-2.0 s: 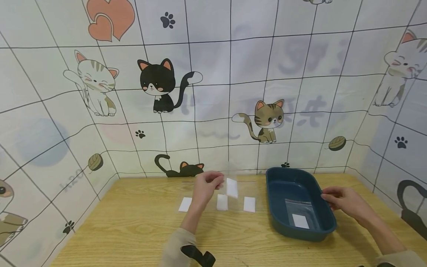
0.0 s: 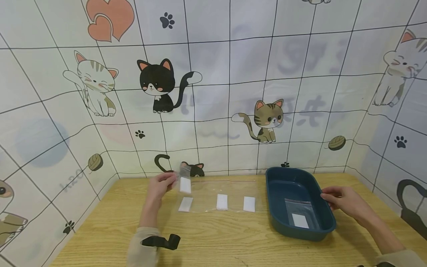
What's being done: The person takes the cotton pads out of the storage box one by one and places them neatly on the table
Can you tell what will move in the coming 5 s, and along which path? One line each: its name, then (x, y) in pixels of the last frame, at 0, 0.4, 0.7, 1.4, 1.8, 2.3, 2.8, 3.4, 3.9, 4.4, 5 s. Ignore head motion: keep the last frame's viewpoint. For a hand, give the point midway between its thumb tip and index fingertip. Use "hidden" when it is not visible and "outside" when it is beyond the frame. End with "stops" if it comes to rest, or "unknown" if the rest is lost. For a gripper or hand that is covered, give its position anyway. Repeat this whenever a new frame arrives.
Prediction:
small clear bag with white cotton pad: (185, 179) (176, 184) (172, 186) (168, 194) (169, 196) stops
left hand: (178, 176) (170, 180) (167, 181) (162, 188) (160, 192) (159, 194) (158, 191) (165, 186) (174, 179) (183, 174) (201, 172)

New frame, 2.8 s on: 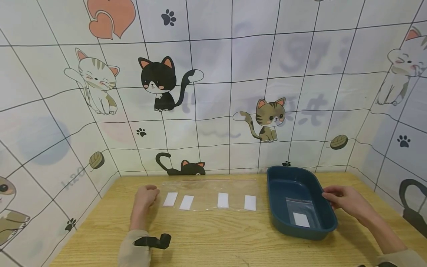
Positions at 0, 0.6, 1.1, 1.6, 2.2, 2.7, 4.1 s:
left hand: (159, 190) (166, 185) (175, 177) (184, 173) (203, 171) (217, 173) (275, 184)

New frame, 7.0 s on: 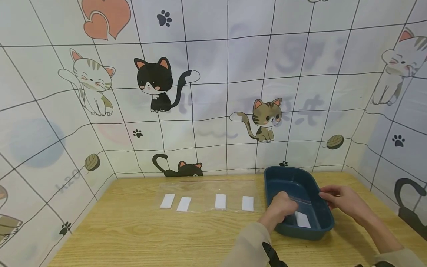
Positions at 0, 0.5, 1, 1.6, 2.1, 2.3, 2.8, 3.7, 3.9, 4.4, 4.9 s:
clear zip bag with white cotton pad: hidden hidden (303, 209) (304, 199) (301, 195) (300, 194) (289, 196) (275, 201) (270, 204) (257, 209) (244, 213)

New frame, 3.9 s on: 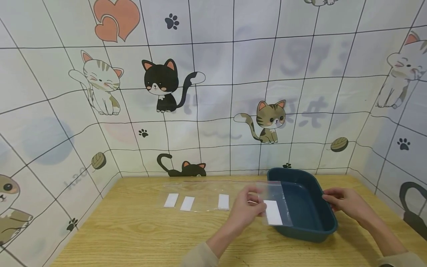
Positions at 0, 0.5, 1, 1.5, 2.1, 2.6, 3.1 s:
clear zip bag with white cotton pad: (274, 204) (260, 209) (247, 213) (240, 219) (235, 227) (234, 231) (234, 230)
left hand: (267, 200) (254, 204) (243, 208) (237, 213) (231, 222) (224, 227) (223, 227)

